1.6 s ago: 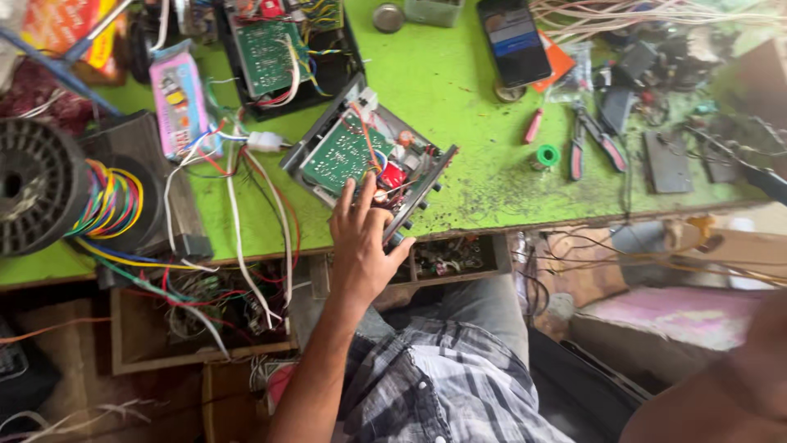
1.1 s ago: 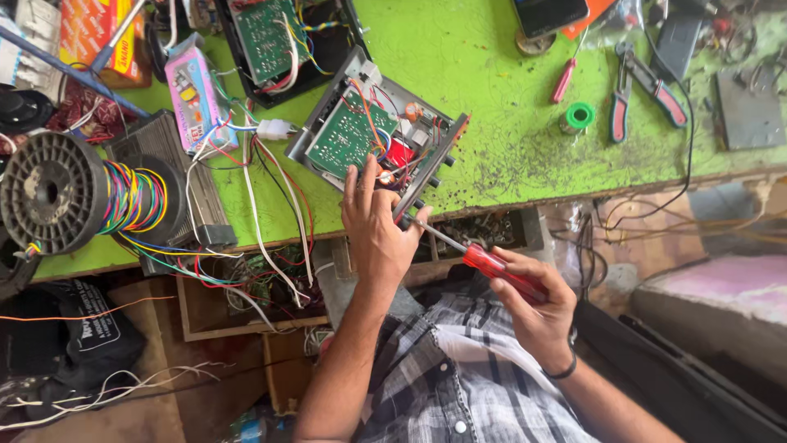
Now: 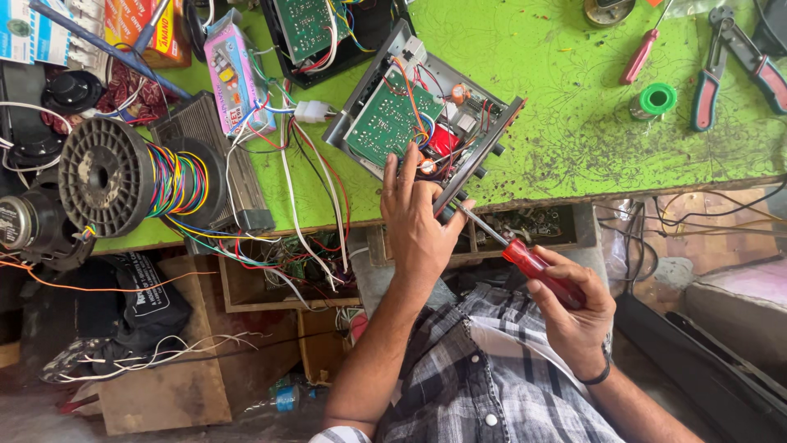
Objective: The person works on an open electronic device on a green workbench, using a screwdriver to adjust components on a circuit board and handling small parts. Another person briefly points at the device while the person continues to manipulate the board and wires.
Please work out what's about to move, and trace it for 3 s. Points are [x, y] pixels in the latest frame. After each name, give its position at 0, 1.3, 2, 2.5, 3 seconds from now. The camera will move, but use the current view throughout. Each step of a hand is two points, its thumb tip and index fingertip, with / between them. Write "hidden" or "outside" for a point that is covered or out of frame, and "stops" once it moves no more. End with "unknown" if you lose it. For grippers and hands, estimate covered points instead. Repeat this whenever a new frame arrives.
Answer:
large red-handled screwdriver: [521, 256] [562, 259] [606, 185] [617, 168] [629, 150]
open grey amplifier with knobs: [421, 123] [475, 119] [467, 95] stops
open black case with circuit board: [330, 31] [330, 31] outside [353, 3] [303, 5]
left hand: [470, 204]/[437, 198] [516, 203]/[488, 185] [337, 7]/[324, 24] [321, 1]/[342, 12] [294, 25]/[309, 14]
right hand: [531, 286]/[545, 275] [582, 278]/[573, 252] [630, 204]/[618, 183] unknown

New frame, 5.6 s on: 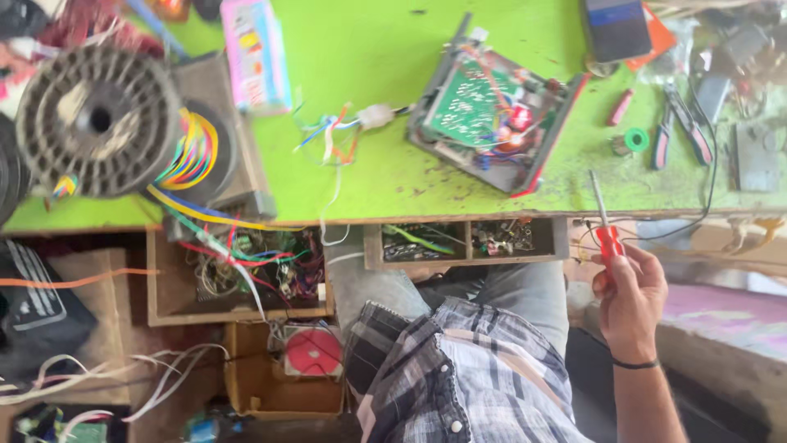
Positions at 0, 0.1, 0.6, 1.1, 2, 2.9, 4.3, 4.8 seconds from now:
large red-handled screwdriver: [607, 237] [599, 235] [548, 248] [524, 250] [542, 225] [563, 207] [547, 186] [553, 183]
open grey amplifier with knobs: [494, 113] [494, 113] [483, 110] [477, 119] [483, 110] [464, 112] [431, 126] [435, 123]
open black case with circuit board: [71, 426] [42, 417] [117, 405] [252, 381] [252, 381] hidden hidden hidden
left hand: [99, 406]/[92, 416] [123, 373]/[114, 382] [480, 208]/[467, 182] [446, 226]/[427, 179] [496, 174]/[497, 140] [481, 176]/[491, 136] [484, 153]/[477, 124] [489, 153]/[481, 126]
right hand: [618, 257]/[620, 244] [607, 257]/[616, 240] [563, 270]/[567, 252] [542, 273]/[546, 254] [548, 254]/[561, 235] [571, 240]/[592, 212] [582, 203]/[573, 188] [595, 191]/[580, 179]

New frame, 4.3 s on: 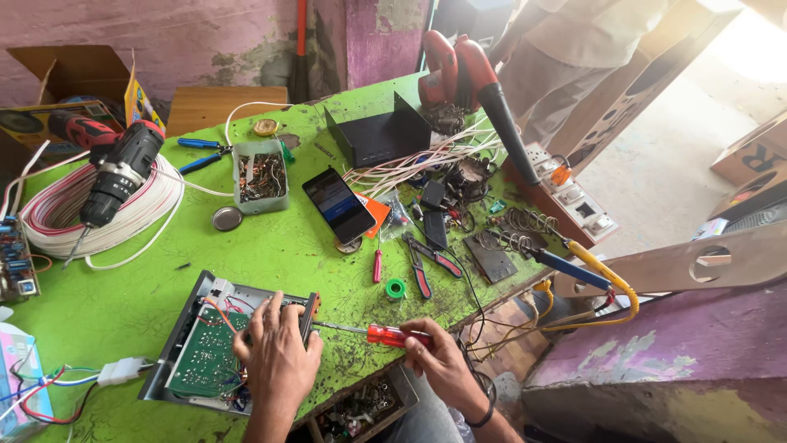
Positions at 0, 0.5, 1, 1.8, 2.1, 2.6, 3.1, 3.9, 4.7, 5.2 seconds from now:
left hand: [313, 335]/[297, 312] [314, 334]/[298, 314] [315, 331]/[300, 315] [319, 327]/[303, 317] [320, 325]/[295, 315] [315, 332]/[297, 314] [314, 329]/[295, 311] [323, 332]/[297, 317] [325, 328]/[296, 314] [313, 317]/[302, 319]
right hand: [413, 337]/[405, 324] [415, 323]/[405, 315] [420, 323]/[410, 308] [420, 325]/[413, 308] [416, 327]/[410, 310] stops

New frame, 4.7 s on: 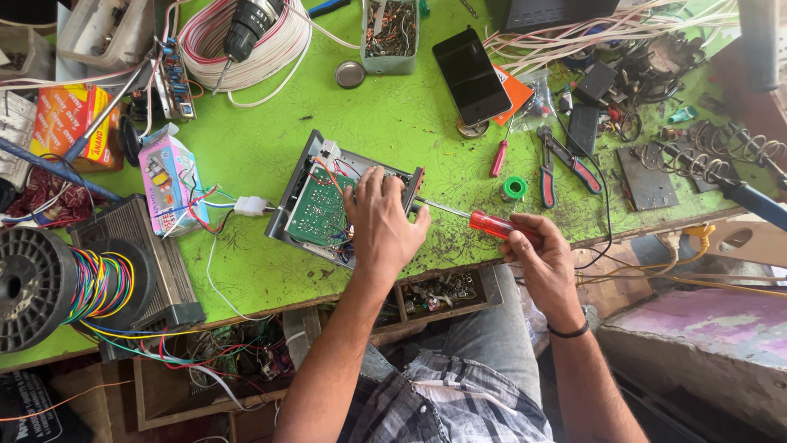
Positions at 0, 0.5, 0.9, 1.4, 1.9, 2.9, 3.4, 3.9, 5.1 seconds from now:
large red-handled screwdriver: [482, 221] [484, 221] [480, 236] [481, 238] [487, 236] [486, 237] [488, 236] stops
left hand: [425, 210]/[400, 190] [416, 197]/[404, 196] [401, 202]/[405, 197] [407, 201]/[406, 196] stops
right hand: [514, 234]/[513, 218] [516, 232]/[513, 217] [511, 251]/[510, 236] [516, 254]/[516, 230] [525, 251]/[525, 229] [526, 258]/[526, 234] [529, 258]/[527, 233] [531, 251]/[534, 226] [528, 251]/[534, 226]

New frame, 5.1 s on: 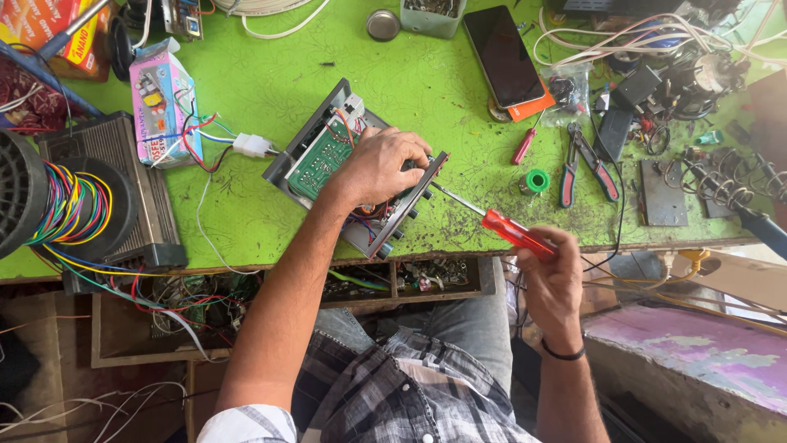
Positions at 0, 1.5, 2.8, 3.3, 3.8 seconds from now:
left hand: [421, 174]/[422, 171] [420, 174]/[420, 171] [422, 170]/[419, 168] [419, 156]/[419, 151] [424, 159]/[421, 156]
right hand: [530, 247]/[539, 223] [528, 249]/[535, 223] [527, 250]/[527, 229] [532, 246]/[536, 234] [437, 196]/[446, 184]

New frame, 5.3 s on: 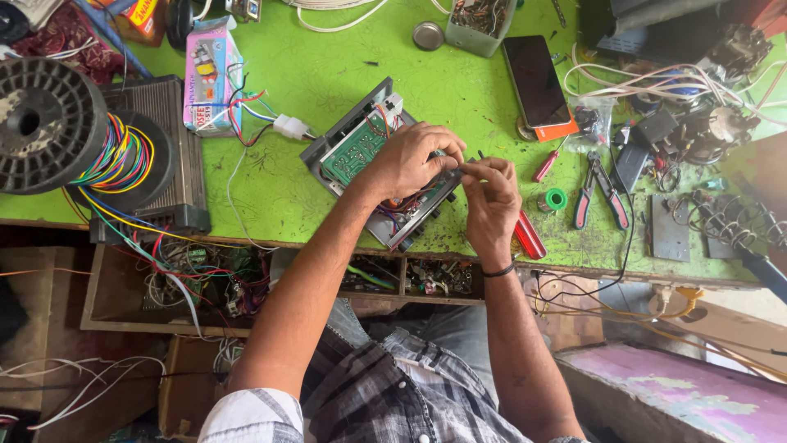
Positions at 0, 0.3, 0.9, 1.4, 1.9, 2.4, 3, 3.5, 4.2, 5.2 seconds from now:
right hand: [464, 177]/[465, 168] [458, 174]/[462, 164] [460, 171]/[464, 163] [457, 171]/[465, 169] [460, 166]/[464, 163] [457, 170]/[463, 164] [459, 173]/[460, 168] [459, 172]/[458, 172] [463, 170]/[455, 175] [448, 172]/[450, 173]

